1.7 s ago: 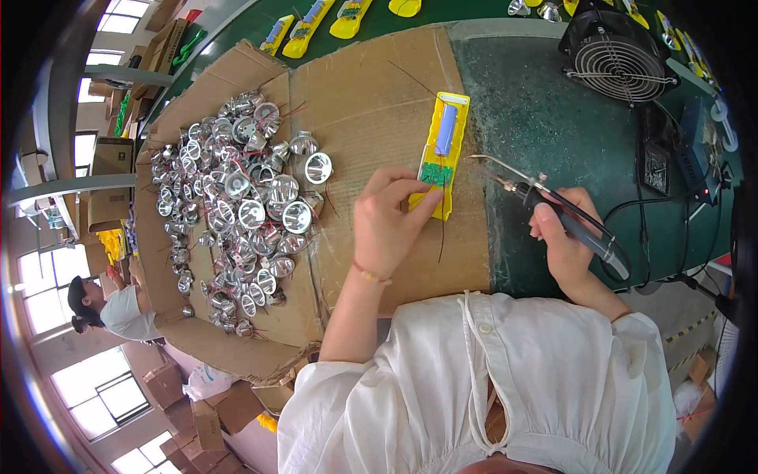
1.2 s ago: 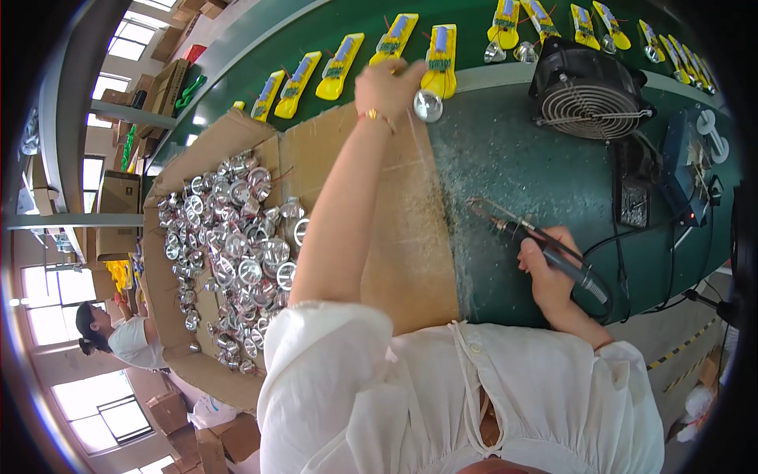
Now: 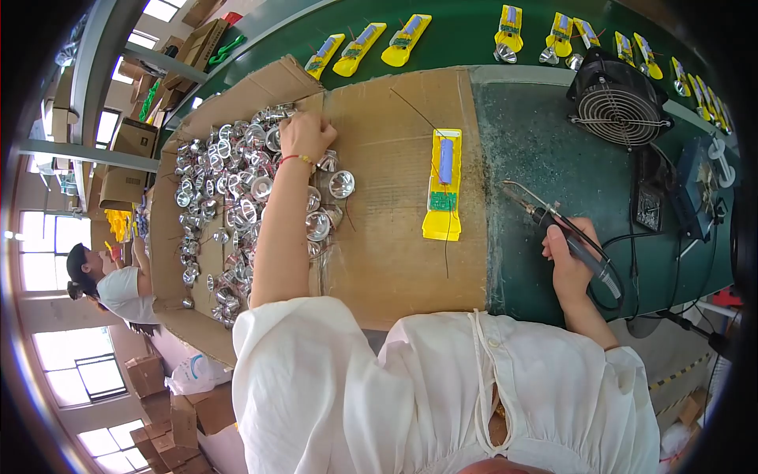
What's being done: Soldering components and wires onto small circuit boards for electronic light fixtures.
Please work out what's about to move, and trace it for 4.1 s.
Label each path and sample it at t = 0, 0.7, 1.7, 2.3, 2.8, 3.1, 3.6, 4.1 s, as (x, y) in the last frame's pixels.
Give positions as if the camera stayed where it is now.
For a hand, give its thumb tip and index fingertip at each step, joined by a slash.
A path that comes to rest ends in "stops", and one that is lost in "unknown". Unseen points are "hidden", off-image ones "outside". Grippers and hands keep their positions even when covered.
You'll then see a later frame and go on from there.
soldering iron: (574, 245) (541, 256) hidden (543, 251) (534, 239) (532, 239) (552, 240) (579, 236)
yellow housing with battery and circuit board: (444, 185) (444, 185) (444, 185) (444, 185) (444, 185) (444, 185) (444, 185) (470, 108)
silver reflector cup with wires: hidden hidden hidden (415, 250) (420, 248) (420, 248) (419, 248) (461, 173)
left hand: (325, 129)/(320, 131) (428, 211)/(422, 213) (430, 212)/(424, 215) (420, 221)/(415, 223) (433, 217)/(428, 217) (433, 217)/(429, 216) (432, 217)/(427, 218) (450, 139)/(444, 144)
right hand: (552, 225)/(558, 222) (508, 242)/(517, 237) unknown

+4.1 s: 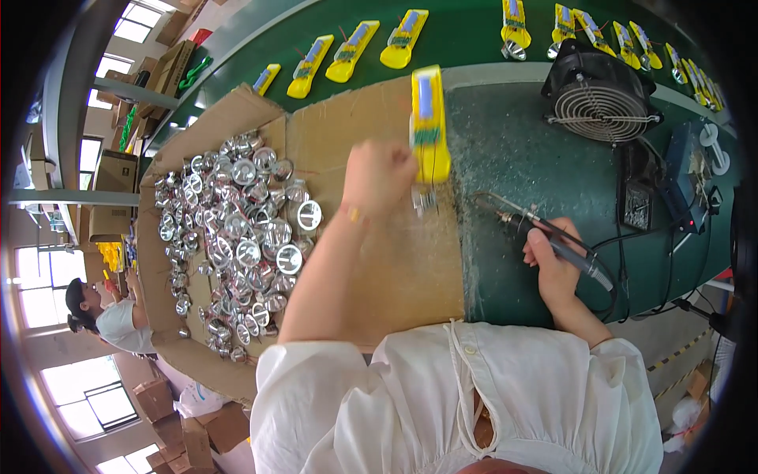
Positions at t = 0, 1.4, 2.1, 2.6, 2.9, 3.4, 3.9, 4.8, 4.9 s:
soldering iron: (559, 248) (539, 260) (507, 256) (524, 257) (517, 260) (512, 263) (528, 267) (528, 260) (533, 260)
yellow housing with battery and circuit board: (429, 123) (517, 23) stops
silver reflector cup with wires: (423, 199) (514, 53) stops
silver reflector cup with wires: hidden (364, 276) hidden hidden hidden hidden hidden (391, 278) (391, 278)
left hand: (413, 156)/(409, 161) (363, 225)/(362, 222) (401, 233)/(397, 239) (401, 233)/(396, 240) (405, 235)/(401, 239) (409, 231)/(406, 238) (409, 230)/(404, 238) stops
right hand: (530, 230)/(535, 227) (510, 249)/(519, 242) (471, 247)/(481, 242) (492, 245)/(500, 238) (486, 252)/(495, 244) (479, 253)/(489, 248) (498, 253)/(506, 245) stops

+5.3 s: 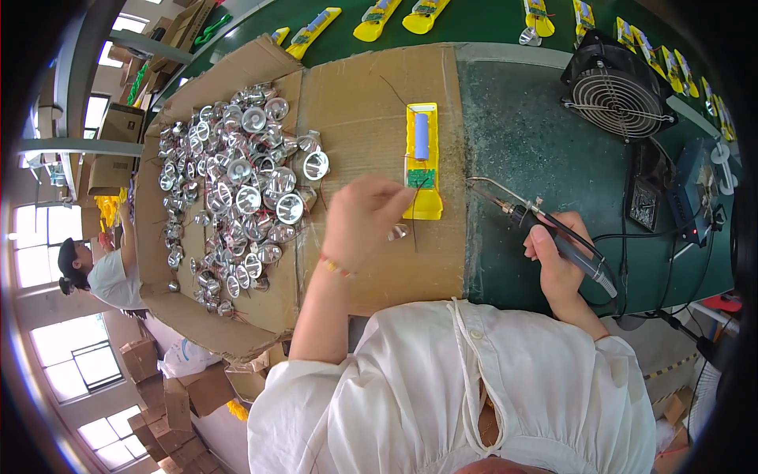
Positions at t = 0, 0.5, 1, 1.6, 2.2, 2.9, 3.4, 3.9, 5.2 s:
soldering iron: (561, 246) (559, 229) (557, 231) (557, 229) (561, 233) (565, 239) (545, 242) (523, 246) (527, 233)
yellow housing with battery and circuit board: (422, 161) (477, 26) (509, 6) stops
yellow housing with battery and circuit board: (425, 13) (425, 13) (419, 66) (416, 165) stops
silver reflector cup with wires: (397, 231) (476, 61) (480, 29) stops
silver reflector cup with wires: hidden hidden hidden (330, 180) (349, 167) (349, 171) (349, 175) (379, 235) (396, 239)
left hand: (402, 189)/(399, 192) (443, 36)/(427, 35) (427, 95)/(406, 79) (368, 210)/(346, 194) (375, 220)/(375, 200) (359, 153)/(348, 130) (347, 164)/(349, 156) (389, 197)/(388, 198) (408, 197)/(403, 202)
right hand: (535, 227)/(541, 222) (532, 210)/(539, 209) (531, 211)/(537, 213) (532, 211)/(538, 212) (532, 210)/(538, 213) (535, 216)/(541, 216) unknown

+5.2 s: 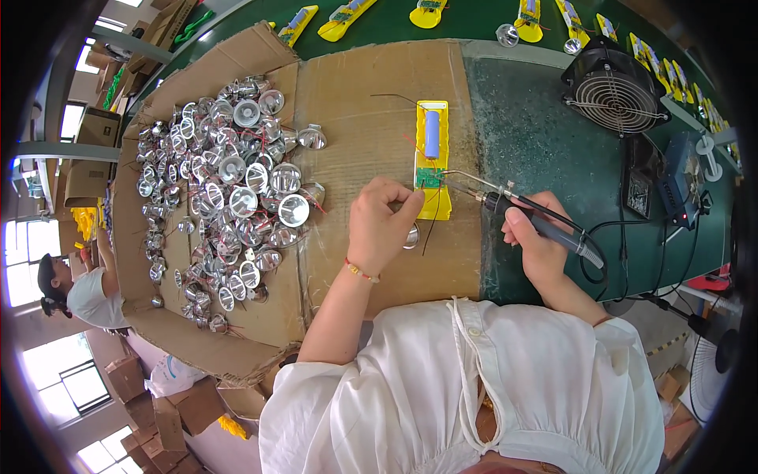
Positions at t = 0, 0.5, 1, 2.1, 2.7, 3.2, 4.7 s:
soldering iron: (540, 224) (534, 230) (553, 231) (567, 218) (571, 214) (567, 223) (530, 220)
yellow housing with battery and circuit board: (428, 11) (428, 11) (428, 11) (452, 31) (431, 148) stops
silver reflector cup with wires: (410, 237) (417, 237) (416, 235) (515, 35) stops
left hand: (417, 194)/(412, 199) (424, 197)/(417, 196) (419, 197)/(413, 197) (452, 62)/(433, 40) (351, 130)/(320, 136) (363, 160)/(357, 154) (427, 180)/(421, 181)
right hand: (509, 210)/(515, 206) (501, 214)/(511, 211) (522, 209)/(527, 208) (543, 198)/(547, 200) (550, 193)/(551, 195) (542, 202)/(546, 201) (498, 206)/(508, 203)

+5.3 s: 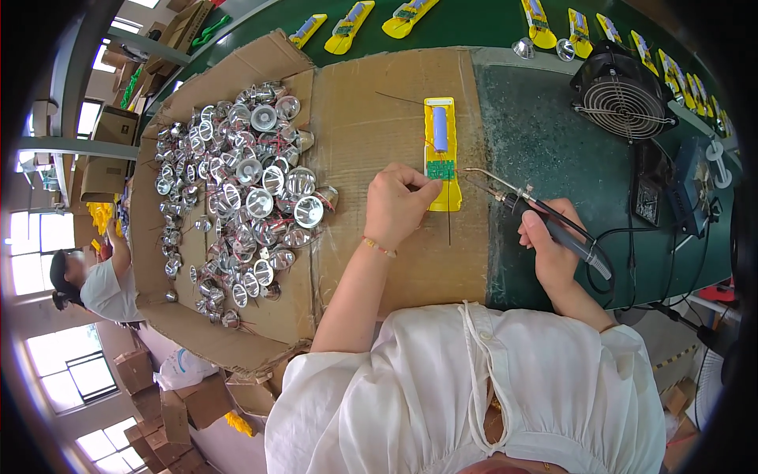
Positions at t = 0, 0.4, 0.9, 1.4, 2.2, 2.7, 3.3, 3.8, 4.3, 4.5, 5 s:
soldering iron: (554, 230) (560, 232) (538, 216) (538, 211) (581, 221) (572, 223) (575, 218) (577, 229) (578, 233) (578, 235) (578, 241)
yellow housing with battery and circuit board: (441, 154) (441, 154) (441, 154) (441, 154) (462, 123) (542, 1) stops
yellow housing with battery and circuit board: (410, 14) (410, 14) (410, 14) (410, 14) (410, 14) (443, 3) (433, 171) stops
silver reflector cup with wires: hidden (409, 215) (413, 203) (408, 197) (451, 178) (512, 7) stops
silver reflector cup with wires: hidden hidden hidden hidden hidden hidden (326, 200) (351, 204) (346, 222) hidden hidden
left hand: (436, 182)/(428, 187) (421, 205)/(408, 202) (431, 188)/(429, 190) (431, 187)/(428, 191) (437, 166)/(430, 173) (435, 35)/(416, 33) (352, 215)/(314, 185) (359, 212)/(341, 186) (360, 205)/(339, 207) (384, 216)/(374, 217) (373, 212)/(369, 206)
right hand: (526, 214)/(533, 210) (532, 214)/(538, 212) (509, 202)/(515, 200) (510, 194)/(515, 195) (557, 196)/(560, 198) (543, 202)/(549, 204) (551, 196)/(554, 200) (553, 209)/(556, 210) unknown

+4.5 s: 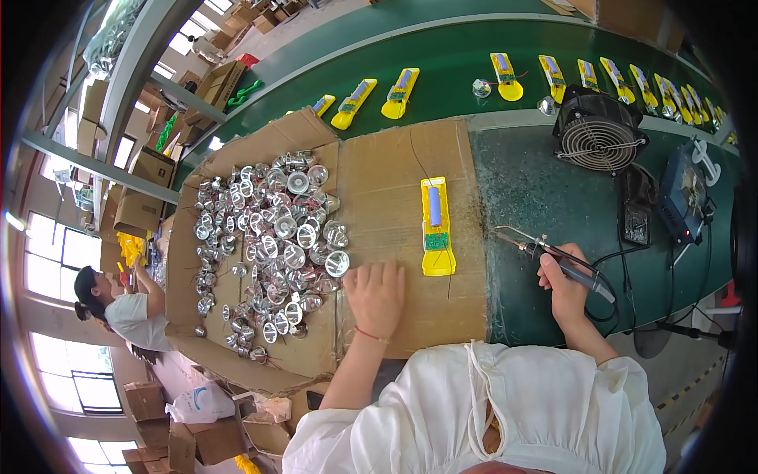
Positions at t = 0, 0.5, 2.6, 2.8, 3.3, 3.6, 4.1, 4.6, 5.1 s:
soldering iron: (568, 268) (568, 273) (531, 272) (537, 278) (541, 275) (538, 278) (531, 275) (525, 272) hidden
silver reflector cup with wires: hidden hidden hidden hidden hidden (406, 273) (426, 285) stops
left hand: (399, 267)/(390, 268) (390, 264)/(386, 259) (432, 265)/(426, 269) (433, 264)/(429, 264) (420, 259)/(417, 255) (424, 260)/(419, 258) (433, 254)/(427, 257) stops
right hand: (544, 253)/(548, 254) (542, 258)/(546, 259) (506, 264)/(513, 262) (506, 267)/(514, 266) (510, 266)/(518, 262) (508, 268)/(516, 264) (502, 266)/(510, 262) (497, 263)/(503, 258) unknown

